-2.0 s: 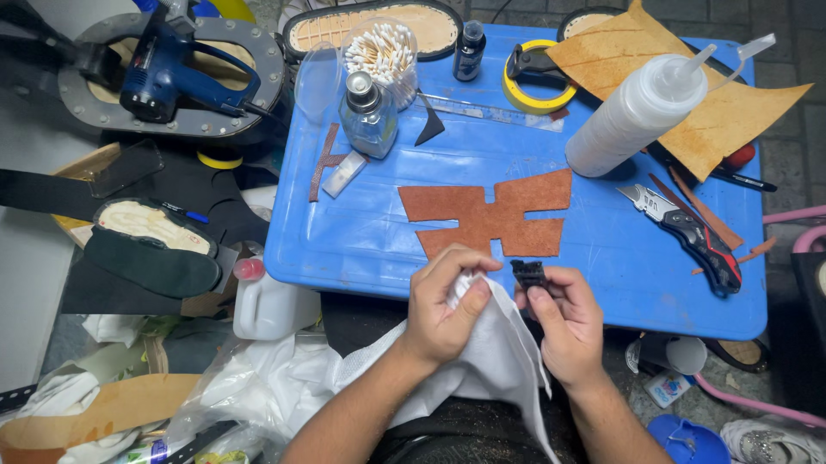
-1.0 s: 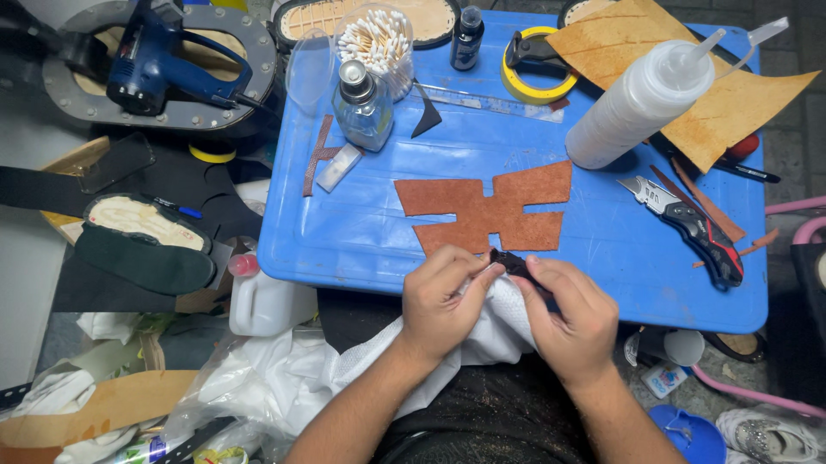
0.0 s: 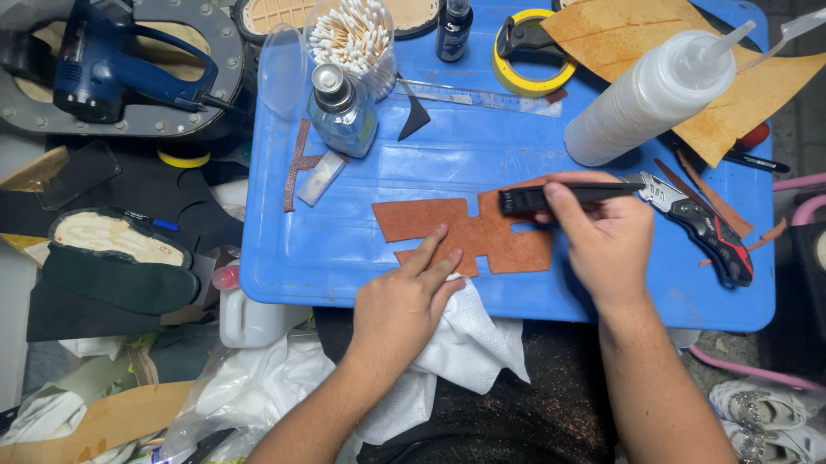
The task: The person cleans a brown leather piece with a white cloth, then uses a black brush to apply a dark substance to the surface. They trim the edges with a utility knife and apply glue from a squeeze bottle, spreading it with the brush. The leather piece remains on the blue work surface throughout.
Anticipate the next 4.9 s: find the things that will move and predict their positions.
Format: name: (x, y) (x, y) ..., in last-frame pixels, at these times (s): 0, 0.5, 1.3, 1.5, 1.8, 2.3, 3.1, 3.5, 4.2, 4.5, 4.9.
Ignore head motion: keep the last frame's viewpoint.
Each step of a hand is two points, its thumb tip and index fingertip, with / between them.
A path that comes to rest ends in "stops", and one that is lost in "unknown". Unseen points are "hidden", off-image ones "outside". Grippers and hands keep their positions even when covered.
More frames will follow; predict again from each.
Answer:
brown notched leather piece: (475, 236) (426, 262) (422, 263) (432, 261) (432, 248) (441, 227) (454, 210) (432, 233) (445, 250) stops
white cloth: (462, 342) (419, 365) (416, 365) (425, 362) (435, 351) (437, 332) (420, 320) (456, 332) (389, 362) stops
black brush: (568, 195) (487, 227) (513, 254) (548, 246) (503, 254) (614, 243) (591, 200) (534, 215) (494, 179) (493, 200) (480, 206)
left hand: (454, 295)/(447, 263) (414, 324)/(411, 289) (412, 316)/(410, 283) (425, 313)/(420, 280) (435, 302)/(427, 269) (437, 279)/(428, 249) (393, 273)/(412, 256) (445, 287)/(424, 251) (435, 312)/(440, 269) (433, 312)/(437, 268) (431, 309)/(433, 269)
right hand: (542, 197)/(539, 188) (477, 232)/(476, 223) (499, 251)/(500, 241) (533, 231)/(535, 223) (498, 253)/(500, 243) (586, 222)/(587, 216) (572, 197)/(573, 190) (529, 211)/(521, 211) (482, 183)/(486, 175) (485, 200)/(485, 194) (479, 220)/(470, 196)

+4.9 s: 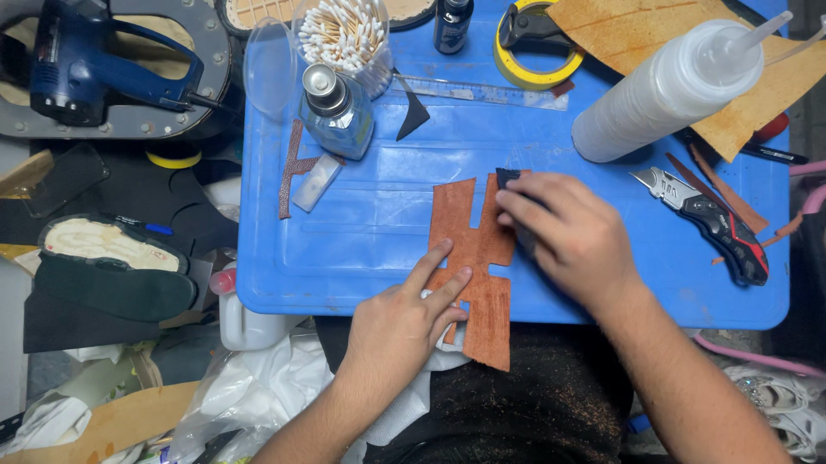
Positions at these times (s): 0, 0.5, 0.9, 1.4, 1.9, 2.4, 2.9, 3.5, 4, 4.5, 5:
brown notched leather piece: (474, 255) (473, 254) (473, 256) (472, 254) (472, 253) (472, 248) (469, 245) (464, 237) (461, 243) (461, 237) (454, 224)
white cloth: (419, 376) (416, 379) (417, 380) (417, 377) (417, 372) (410, 372) (403, 370) (395, 373) (393, 361) (406, 335) (424, 337)
black brush: (518, 210) (513, 218) (553, 216) (551, 218) (506, 225) (513, 286) (509, 270) (477, 277) (459, 200) (531, 286) (510, 204)
left hand: (464, 320)/(464, 277) (464, 319)/(463, 276) (453, 311)/(463, 276) (451, 309)/(463, 276) (452, 307)/(464, 273) (458, 295)/(453, 258) (455, 287)/(441, 280) (448, 281)/(442, 272) (446, 281)/(434, 272) (438, 278)/(435, 266) (445, 310)/(433, 261)
right hand: (515, 224)/(508, 199) (507, 238)/(503, 212) (534, 223)/(541, 199) (539, 230)/(542, 204) (505, 244)/(494, 217) (498, 290)/(496, 262) (501, 284)/(498, 259) (456, 279)/(445, 251) (449, 214)/(443, 187) (518, 285)/(508, 266) (503, 211)/(487, 186)

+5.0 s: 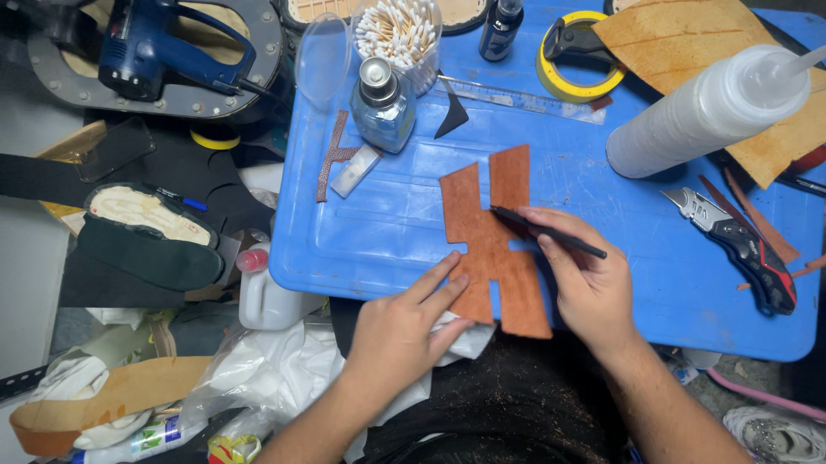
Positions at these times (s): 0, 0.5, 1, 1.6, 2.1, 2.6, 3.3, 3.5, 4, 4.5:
brown notched leather piece: (490, 245) (493, 216) (491, 215) (494, 218) (514, 237) (550, 236) (481, 254) (503, 252) (521, 222) (522, 221)
white cloth: (452, 351) (485, 322) (489, 320) (485, 325) (466, 318) (445, 357) (411, 343) (421, 338) (422, 336) (436, 337)
black brush: (549, 232) (547, 306) (580, 289) (623, 283) (603, 277) (636, 228) (503, 220) (561, 216) (642, 256) (642, 256)
black and red utility knife: (740, 245) (740, 245) (740, 245) (740, 245) (740, 245) (740, 245) (740, 245) (740, 245) (710, 227) (736, 239)
left hand: (474, 327)/(466, 278) (495, 297)/(455, 238) (496, 295)/(462, 238) (498, 306)/(482, 276) (452, 258)/(455, 256) (386, 286)/(413, 276) (456, 261)/(452, 219) (439, 246)/(421, 249) (419, 263)/(400, 229) (485, 284)/(482, 244)
right hand: (541, 237)/(528, 212) (555, 316)/(528, 296) (570, 287)/(555, 273) (632, 290)/(610, 283) (543, 353)/(592, 283) (573, 237)/(612, 243) (491, 261)/(511, 234) (538, 237)/(574, 227) (669, 239)/(690, 214) (711, 243)/(725, 211)

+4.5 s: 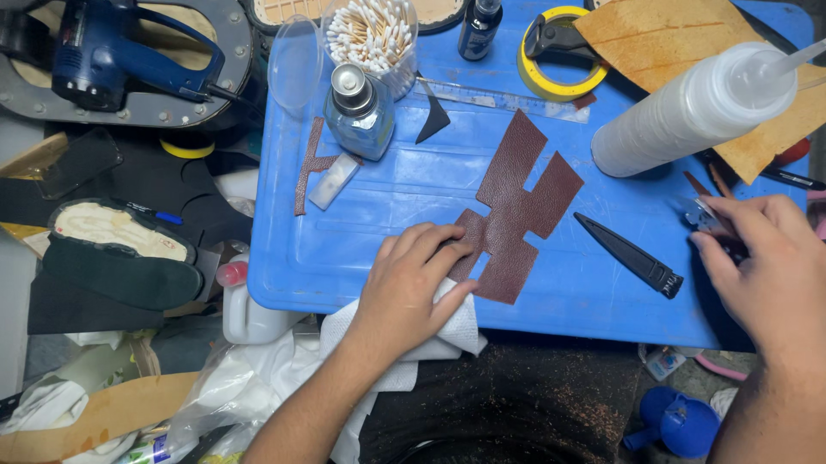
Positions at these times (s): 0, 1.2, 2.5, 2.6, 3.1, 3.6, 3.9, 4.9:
white cloth: (426, 345) (482, 325) stops
black and red utility knife: (723, 232) (539, 269) (579, 294) (580, 285) (610, 245) (616, 250) (617, 251) (580, 291)
left hand: (473, 289)/(469, 248) (504, 294)/(488, 234) (501, 279)/(519, 249) (504, 280)/(522, 247) (504, 284)/(518, 249) (503, 284)/(518, 249) (503, 285)/(518, 250) (527, 267)/(517, 247)
right hand: (697, 236)/(711, 203) (528, 285)/(513, 246) (554, 292)/(551, 267) (560, 288)/(550, 260) (563, 275)/(533, 248) (571, 274)/(530, 246) (572, 275)/(528, 247) (555, 288)/(555, 267)

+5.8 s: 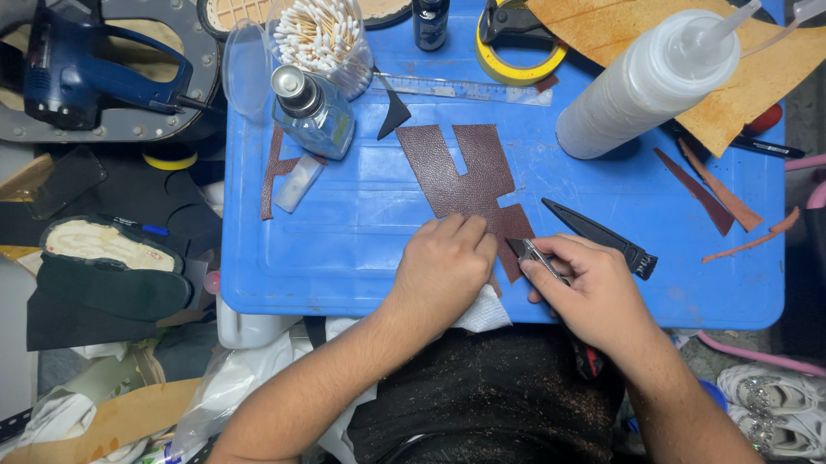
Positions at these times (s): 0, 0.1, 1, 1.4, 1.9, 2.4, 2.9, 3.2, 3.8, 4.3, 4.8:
brown notched leather piece: (478, 206) (477, 206) (477, 208) (478, 207) (479, 220) (481, 216) (482, 212) (480, 209) (479, 214) (472, 202) (446, 199)
black and red utility knife: (558, 286) (558, 286) (558, 287) (563, 275) (515, 271) (504, 269) (499, 267) (496, 265) (579, 273) (526, 264) (491, 235)
left hand: (482, 259)/(479, 251) (483, 256)/(478, 251) (486, 259)/(482, 252) (478, 262)/(479, 242) (447, 275)/(443, 250) (471, 281)/(465, 229) (468, 279)/(463, 223) (468, 281)/(461, 223) (475, 301)/(471, 258) (399, 201)/(419, 203) (398, 227)/(394, 208)
right hand: (527, 266)/(524, 253) (528, 265)/(525, 251) (529, 266)/(526, 253) (537, 269)/(535, 250) (492, 275)/(486, 254) (488, 279)/(476, 251) (495, 276)/(478, 245) (488, 273)/(473, 243) (557, 246)/(549, 239) (505, 255)/(494, 236) (464, 237)/(460, 216)

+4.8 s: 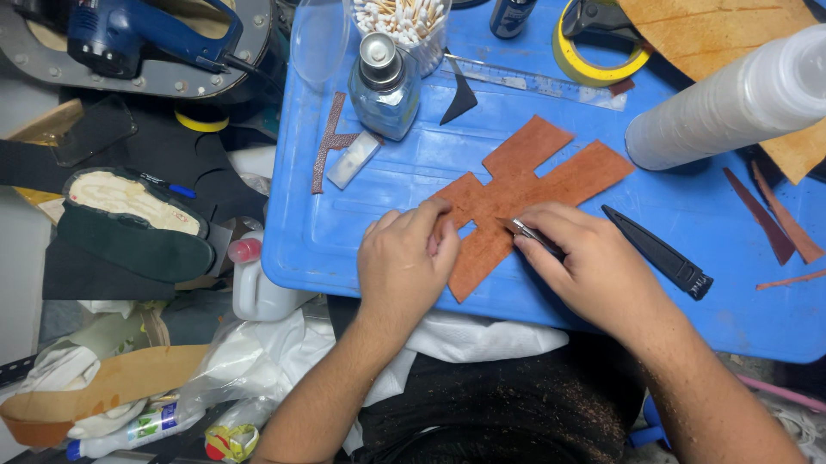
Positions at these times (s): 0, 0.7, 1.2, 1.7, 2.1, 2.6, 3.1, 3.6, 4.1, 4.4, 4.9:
black and red utility knife: (549, 246) (524, 248) (519, 251) (517, 250) (517, 245) (516, 243) (526, 241) (541, 255) (544, 255) (543, 255) (569, 245)
left hand: (449, 225)/(448, 206) (483, 252)/(477, 199) (482, 249)/(474, 198) (480, 248)/(472, 197) (480, 246)/(472, 194) (479, 245)/(471, 194) (476, 238)/(471, 193) (469, 219)/(467, 215) (466, 206)/(464, 190) (466, 221)/(472, 214) (479, 231)/(480, 204)
right hand: (520, 245)/(517, 223) (503, 249)/(498, 229) (498, 246)/(501, 233) (499, 247)/(497, 234) (498, 243)/(494, 224) (496, 247)/(495, 224) (503, 236)/(497, 218) (525, 209)/(518, 208) (527, 204)/(518, 207) (526, 206)/(516, 208) (546, 238)/(539, 224)

